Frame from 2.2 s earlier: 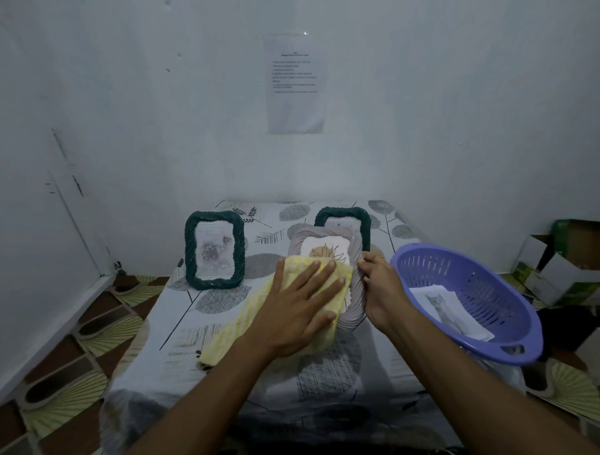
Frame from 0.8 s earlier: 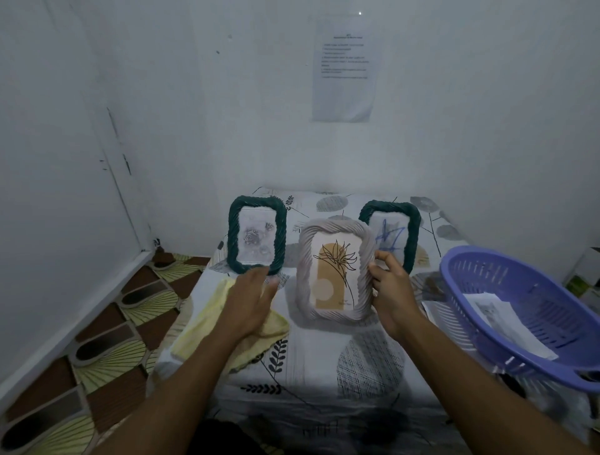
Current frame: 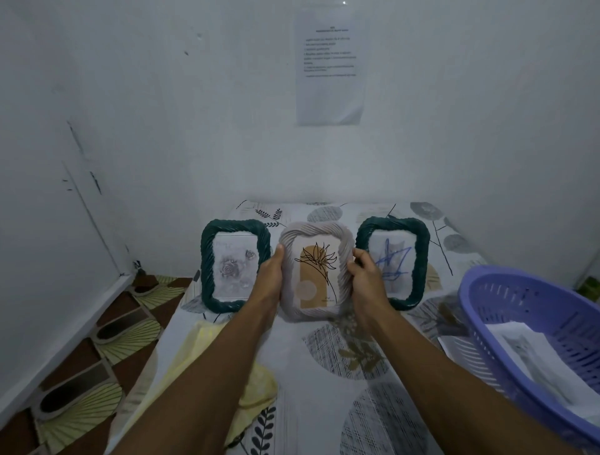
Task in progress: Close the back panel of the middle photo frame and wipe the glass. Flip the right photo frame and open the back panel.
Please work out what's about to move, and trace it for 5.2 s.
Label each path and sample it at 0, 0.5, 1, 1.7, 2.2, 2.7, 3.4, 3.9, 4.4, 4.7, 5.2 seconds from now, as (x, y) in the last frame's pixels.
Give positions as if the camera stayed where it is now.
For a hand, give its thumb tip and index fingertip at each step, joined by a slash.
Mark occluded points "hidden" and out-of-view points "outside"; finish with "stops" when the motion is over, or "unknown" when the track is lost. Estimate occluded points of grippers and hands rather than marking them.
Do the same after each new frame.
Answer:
green photo frame: (392, 263) (392, 263) (392, 263) (392, 263) (396, 265) (407, 261) (388, 333) (385, 343) (400, 349) (382, 362) (375, 385)
brown cardboard back panel: hidden hidden hidden hidden hidden hidden hidden hidden (385, 333) (371, 345) (366, 369)
white paper photo: (392, 263) (392, 263) (392, 263) (392, 263) (395, 264) (406, 260) (385, 329) (383, 338) hidden hidden hidden
left hand: (279, 245)/(302, 258) (285, 246)/(295, 256) (293, 275)/(277, 258) (320, 295)/(314, 274) (360, 361)/(356, 336) (365, 364)/(357, 325) (336, 304)/(347, 318) (355, 310)/(361, 313) (356, 323)/(333, 288) (361, 330)/(331, 286) (330, 308)/(326, 319)
right hand: (350, 262)/(341, 251) (345, 289)/(351, 266) (341, 298)/(348, 272) (381, 299)/(379, 281) (422, 247)/(430, 229) (437, 246)/(430, 241) (418, 292)/(404, 280) (386, 297)/(377, 286) (419, 282)/(405, 290) (423, 300)/(405, 294) (396, 308)/(389, 302)

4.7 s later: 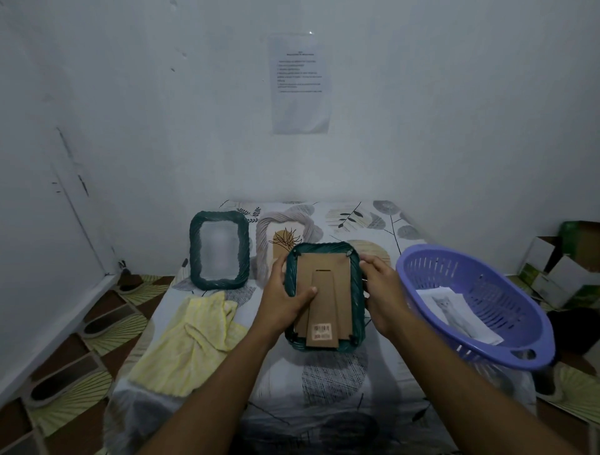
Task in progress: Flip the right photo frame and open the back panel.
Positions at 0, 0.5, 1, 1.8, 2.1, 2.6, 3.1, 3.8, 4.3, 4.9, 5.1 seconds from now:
green photo frame: (324, 296) (321, 316) (322, 319) (325, 287) (324, 287) (331, 297) (343, 326) (342, 333) stops
brown cardboard back panel: (323, 296) (321, 316) (322, 319) (324, 287) (323, 287) (331, 297) (343, 325) (341, 330) (343, 324) (344, 322) (341, 318)
left hand: (316, 285)/(294, 254) (294, 272)/(292, 282) (290, 277)/(298, 283) (300, 292)/(293, 270) (305, 315)/(289, 270) (307, 321)/(300, 283) (309, 324)/(313, 326) (359, 323)/(328, 319) (364, 325)/(326, 309) (361, 318)/(334, 315) (319, 302)/(320, 299)
right hand: (362, 263)/(350, 259) (342, 270)/(340, 268) (353, 277)/(345, 272) (352, 305)/(359, 277) (346, 323)/(357, 278) (363, 328)/(367, 284) (384, 330)/(366, 313) (375, 323)/(363, 315) (375, 319)/(365, 308) (369, 315)/(362, 302) (367, 307)/(360, 294)

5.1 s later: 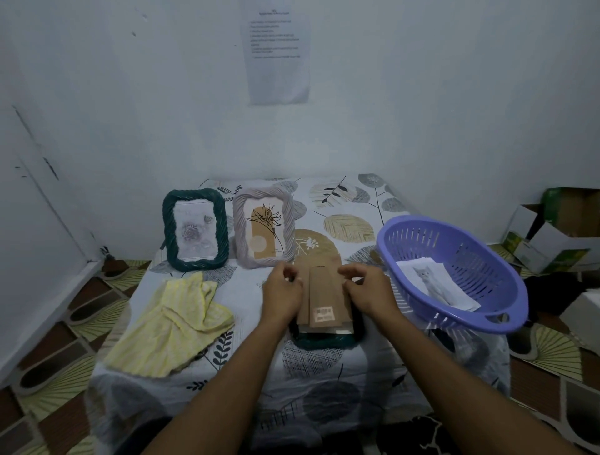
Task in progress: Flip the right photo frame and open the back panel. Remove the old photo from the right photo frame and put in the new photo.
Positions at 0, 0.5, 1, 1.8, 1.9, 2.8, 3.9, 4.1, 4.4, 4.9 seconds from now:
brown cardboard back panel: (322, 293) (265, 302) (261, 308) (254, 308) stops
white paper photo: hidden (321, 303) (321, 303) (322, 303) (322, 303) (342, 282) (395, 304) stops
paper photo with grey print: (436, 283) (436, 283) (436, 283) (436, 283) (436, 283) (436, 283) (436, 283) (433, 281) (428, 267) (443, 269)
left hand: (298, 278)/(299, 275) (239, 294)/(243, 280) (248, 291)/(248, 283) (312, 296)/(298, 292) (310, 297)/(299, 292) (318, 277)/(314, 274) (380, 248)/(377, 241) (395, 260)/(385, 242) stops
right hand: (347, 280)/(340, 268) (337, 289)/(332, 281) (338, 298)/(331, 288) (348, 298)/(336, 287) (348, 297)/(336, 287) (386, 271)/(393, 256) (404, 253)/(404, 269) (415, 272)/(420, 267) (409, 291)/(423, 287) (422, 264)/(436, 273)

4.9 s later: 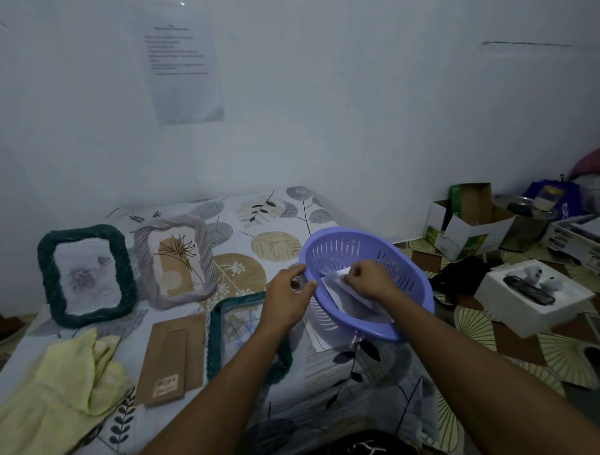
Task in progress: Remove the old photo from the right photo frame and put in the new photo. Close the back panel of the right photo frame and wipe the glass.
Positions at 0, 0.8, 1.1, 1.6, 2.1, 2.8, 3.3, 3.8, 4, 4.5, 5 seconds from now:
brown cardboard back panel: (172, 359) (172, 359) (172, 359) (172, 359) (172, 359) (165, 356) (173, 351) (243, 325) (249, 329) stops
paper photo with grey print: (349, 287) (229, 307) (206, 351) (202, 358) (193, 363) (174, 385) (174, 385) (174, 385) hidden hidden hidden
left hand: (314, 277)/(304, 260) (237, 286)/(228, 271) (225, 319)/(219, 307) (237, 342)/(225, 330) (225, 343)/(223, 333) (204, 324)/(202, 317) (178, 343)/(155, 354) (236, 300)/(219, 302) (221, 315)/(219, 305) (218, 324)/(216, 307) (216, 324)/(216, 306)
right hand: (344, 277)/(357, 284) (276, 283)/(280, 264) (257, 325)/(260, 309) (260, 331)/(261, 316) (260, 331)/(260, 318) (260, 330)/(261, 315) (261, 328)/(262, 313) (256, 304)/(258, 285) (265, 313)/(267, 293) (262, 319)/(266, 298) (263, 319)/(265, 299)

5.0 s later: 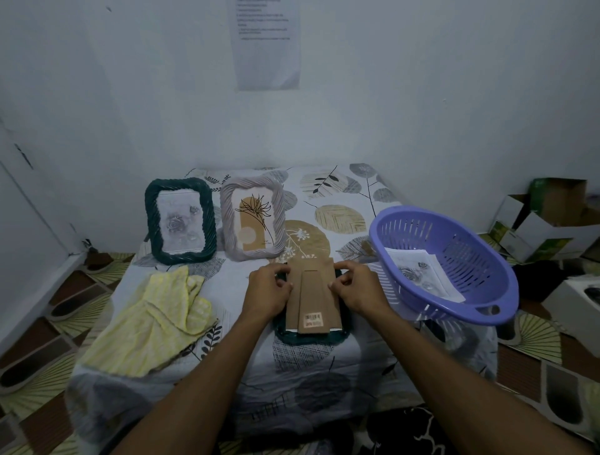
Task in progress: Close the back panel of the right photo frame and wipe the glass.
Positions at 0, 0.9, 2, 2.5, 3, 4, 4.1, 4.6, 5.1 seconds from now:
left hand: (288, 280)/(288, 264) (290, 288)/(291, 277) (295, 284)/(285, 266) (294, 284)/(284, 265) (293, 283)/(286, 266) (292, 324)/(292, 307) (292, 323)/(294, 311) (294, 323)/(294, 315) (294, 326)/(296, 316)
right hand: (331, 282)/(333, 265) (330, 288)/(330, 274) (327, 281)/(335, 265) (327, 280)/(334, 265) (328, 280)/(331, 266) (336, 333)/(346, 328) (333, 337)/(345, 329) (333, 337)/(347, 329) (335, 337)/(337, 331)

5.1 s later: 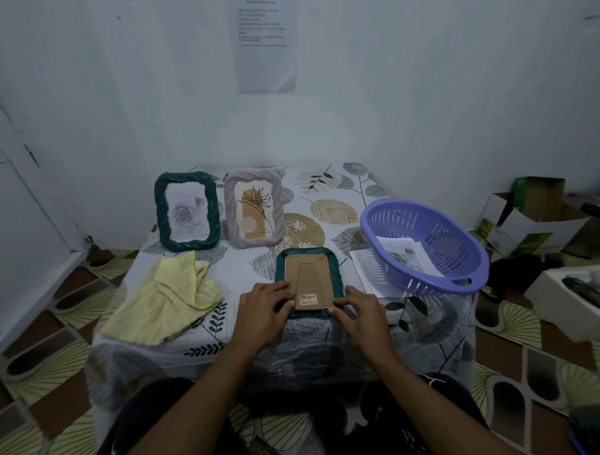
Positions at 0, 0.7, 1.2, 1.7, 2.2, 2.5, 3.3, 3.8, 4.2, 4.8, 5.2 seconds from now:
yellow cloth: (164, 297) (164, 297) (164, 297) (164, 297) (164, 297) (164, 297) (164, 297) (164, 297) (164, 297) (154, 297) (210, 278)
green photo frame: (308, 281) (309, 282) (307, 282) (307, 283) (307, 284) (307, 283) (300, 270) (299, 265) (298, 267) (291, 270) (295, 266)
brown cardboard back panel: (308, 281) (309, 281) (307, 281) (307, 281) (307, 282) (307, 281) (301, 261) hidden hidden hidden hidden
left hand: (293, 301)/(294, 294) (293, 302)/(294, 294) (290, 309)/(279, 307) (289, 309)/(286, 305) (290, 309)/(283, 309) (289, 310)/(288, 305) (337, 254)/(305, 247) (279, 256)/(292, 253) (259, 260)/(275, 251) (198, 244)/(200, 255) (285, 257)/(290, 247)
right hand: (329, 310)/(331, 305) (326, 311)/(326, 311) (336, 296)/(334, 289) (333, 295)/(331, 292) (333, 297)/(330, 294) (333, 298)/(331, 294) (342, 252)/(334, 243) (325, 242)/(330, 238) (329, 249)/(326, 242) (317, 242)/(313, 235) (320, 236)/(315, 230)

